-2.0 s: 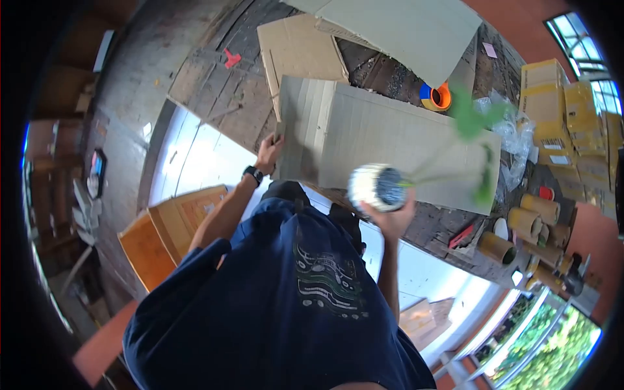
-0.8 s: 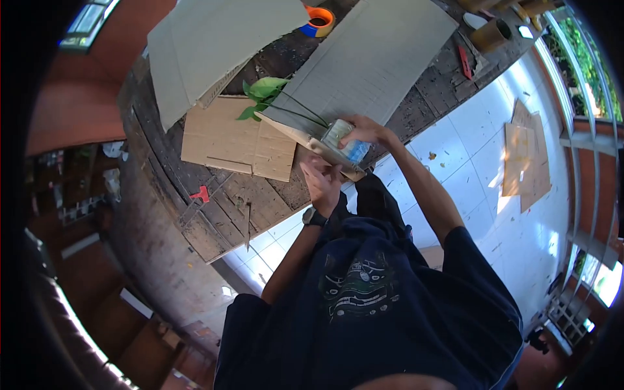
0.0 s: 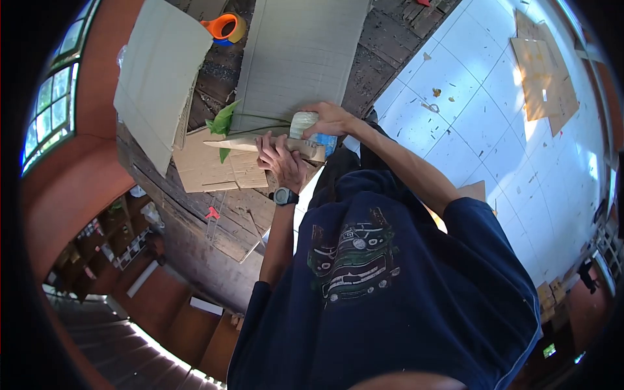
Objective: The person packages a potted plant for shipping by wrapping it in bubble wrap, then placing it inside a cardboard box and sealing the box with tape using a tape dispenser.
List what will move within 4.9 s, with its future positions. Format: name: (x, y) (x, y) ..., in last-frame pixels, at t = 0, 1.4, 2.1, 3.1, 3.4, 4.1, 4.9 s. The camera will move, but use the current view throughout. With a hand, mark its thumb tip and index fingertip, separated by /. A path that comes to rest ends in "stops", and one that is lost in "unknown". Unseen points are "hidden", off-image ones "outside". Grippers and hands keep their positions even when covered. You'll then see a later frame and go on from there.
leafy plant in white ribbed pot: (308, 129) (307, 132) (308, 126) (324, 121) (353, 84) (389, 51) (390, 51)
long cardboard sheet: (295, 73) (292, 81) (292, 69) (283, 72) (288, 49) (320, 1) outside
left hand: (295, 150)/(283, 133) (306, 141)/(294, 136) (298, 120)/(291, 127) (316, 116)/(314, 109) (362, 114)/(346, 79) (385, 90)/(379, 39) (374, 70)/(390, 36)
right hand: (307, 138)/(301, 114) (297, 132)/(300, 117) (300, 122)/(302, 113) (321, 130)/(330, 116) (355, 91)/(357, 76) (387, 56)/(399, 53) (382, 55)/(399, 56)

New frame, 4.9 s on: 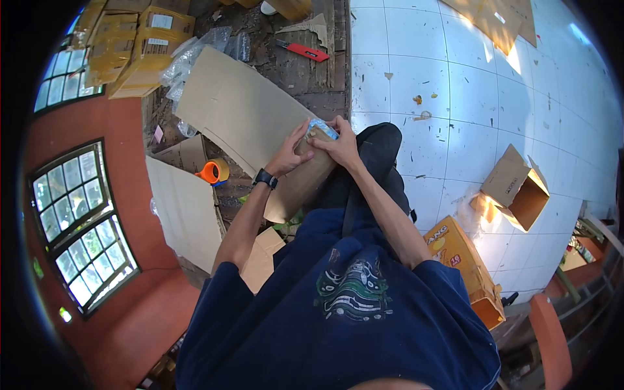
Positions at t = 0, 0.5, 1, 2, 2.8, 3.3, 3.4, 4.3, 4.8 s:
long cardboard sheet: (258, 122) (249, 132) (257, 126) (254, 121) (255, 122) (251, 114) (250, 113) (252, 122) (255, 127)
orange and blue tape dispenser: (214, 172) (214, 172) (214, 172) (363, 133) (358, 124) (353, 120) (352, 120) (347, 124) (296, 143)
left hand: (316, 157)/(310, 119) (322, 150)/(313, 117) (320, 147)/(313, 120) (321, 147)/(315, 126) (320, 149)/(320, 121) (311, 156)/(326, 132) (307, 155)/(326, 131) (310, 155)/(326, 135) (315, 157)/(328, 128)
right hand: (312, 141)/(329, 127) (311, 138)/(326, 124) (221, 191)/(219, 183) (330, 149)/(358, 146) (334, 144)/(351, 135) (332, 142)/(349, 133) (332, 143)/(348, 134) (338, 157)/(357, 150) (303, 146)/(318, 162)

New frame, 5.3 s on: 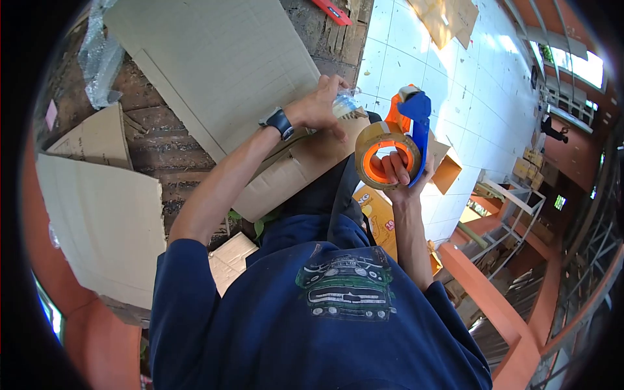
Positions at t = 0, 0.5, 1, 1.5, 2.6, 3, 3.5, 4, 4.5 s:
leafy plant in white ribbed pot: (342, 105) (331, 112) (222, 185) (225, 180) (224, 181) (225, 180) (336, 119) (349, 117) (369, 121)
long cardboard sheet: (244, 88) (238, 90) (236, 85) (242, 91) (242, 99) (243, 99) (239, 98) (260, 69) (309, 82)
orange and blue tape dispenser: (395, 144) (366, 120) (343, 103) (329, 94) (340, 132) (359, 153) (383, 187) (390, 180) (394, 179)
left hand: (345, 138)/(344, 84) (345, 139)/(315, 90) (341, 140)/(305, 85) (336, 130)/(304, 83) (337, 142)/(320, 109) (338, 142)/(325, 105) (339, 146)/(337, 106) (344, 147)/(347, 105) (341, 150)/(375, 127)
right hand: (428, 149)/(408, 151) (383, 110)/(379, 119) (320, 68)/(329, 78) (316, 62)/(318, 63) (344, 94)/(347, 114) (361, 118)/(370, 134) (383, 185)/(375, 196) stops

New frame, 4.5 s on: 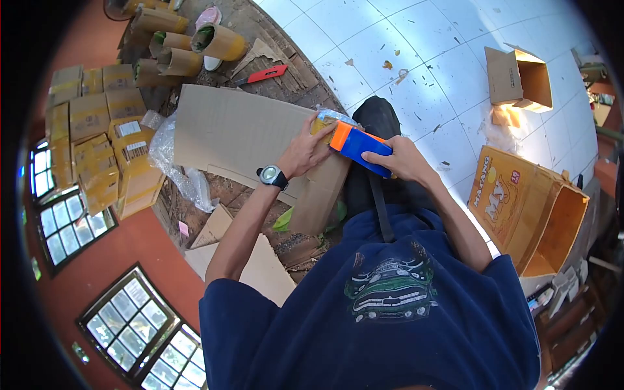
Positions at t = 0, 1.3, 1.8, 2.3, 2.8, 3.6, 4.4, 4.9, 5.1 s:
leafy plant in white ribbed pot: (328, 120) (341, 126) (344, 125) (346, 126) (344, 123) (339, 125) hidden hidden hidden
long cardboard sheet: (255, 144) (277, 145) (272, 147) (274, 143) (267, 156) (258, 154) (253, 142) (251, 145) (250, 146)
orange and blue tape dispenser: (361, 149) (393, 158) (405, 153) (375, 146) (402, 166) (345, 223) stops
left hand: (330, 154)/(334, 120) (342, 162)/(337, 113) (343, 159)/(340, 112) (339, 160)/(338, 111) (341, 141)/(336, 109) (343, 138)/(337, 112) (341, 122)/(334, 114) stops
right hand: (364, 157)/(385, 166) (397, 166)/(416, 173) (405, 163)/(429, 161) (380, 156)/(393, 151) (393, 183)/(409, 180) (352, 185)/(355, 168) (353, 122)/(352, 123) stops

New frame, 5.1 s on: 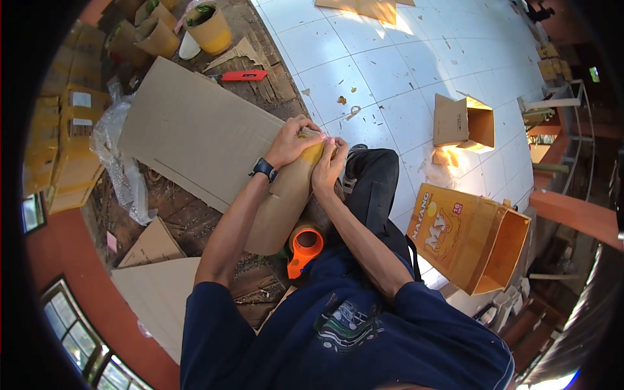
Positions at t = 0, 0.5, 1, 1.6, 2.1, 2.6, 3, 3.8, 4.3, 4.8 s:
leafy plant in white ribbed pot: hidden hidden (232, 236) (256, 258) (291, 170) (254, 128) (263, 145) (285, 191) outside outside
long cardboard sheet: (216, 146) (216, 143) (217, 134) (207, 152) (210, 175) (203, 161) (202, 166) (209, 188) (229, 299) (213, 283)
orange and blue tape dispenser: (305, 248) (305, 248) (305, 248) (305, 248) (312, 244) (351, 248) (341, 279) (342, 291) stops
left hand: (322, 136)/(316, 133) (317, 122)/(313, 126) (288, 106)/(273, 103) (301, 157)/(293, 152) (325, 165)/(290, 168) (336, 238)/(361, 278) (331, 267)/(343, 305) (309, 206)/(276, 219) (328, 250)/(291, 243) (321, 233)/(282, 237)
right hand: (332, 138)/(328, 142) (328, 168)/(314, 137) (304, 153)/(280, 151) (311, 144)/(264, 134) (311, 156)/(263, 143) (300, 145)/(263, 139) (297, 157)/(261, 152) (305, 179)/(252, 191) (285, 265)/(226, 263) (222, 233)/(211, 224)

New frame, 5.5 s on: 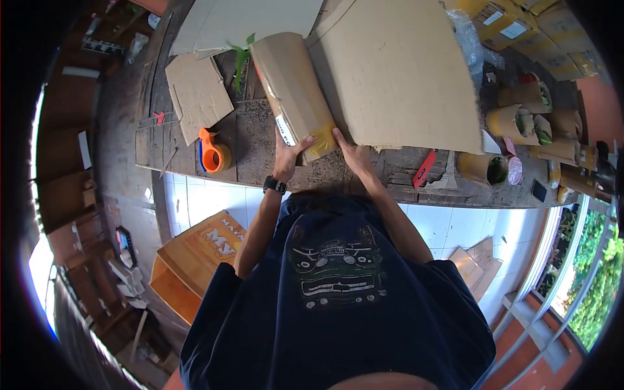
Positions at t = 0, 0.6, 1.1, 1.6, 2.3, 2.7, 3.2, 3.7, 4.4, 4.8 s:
leafy plant in white ribbed pot: (240, 63) (255, 85) hidden hidden hidden hidden hidden hidden (305, 64) (333, 135)
long cardboard sheet: (356, 83) (301, 95) (281, 95) (272, 104) (276, 105) (279, 100) (292, 93) (288, 101) (302, 116) (326, 162)
left hand: (310, 139)/(288, 119) (322, 148)/(300, 126) (322, 146)/(317, 140) (318, 149)/(315, 140) (318, 157)/(318, 151) (317, 154)/(321, 146) (313, 148)/(311, 142) (287, 141)/(278, 133) (292, 157)/(284, 138) (300, 153)/(302, 134)
right hand: (334, 131)/(344, 121) (342, 139)/(345, 109) (342, 143)/(341, 109) (336, 148)/(338, 115) (333, 131)/(338, 121) (334, 132)/(348, 122) (326, 146)/(351, 130) (313, 136)/(319, 128) (319, 171)/(318, 125) (331, 175)/(333, 147)

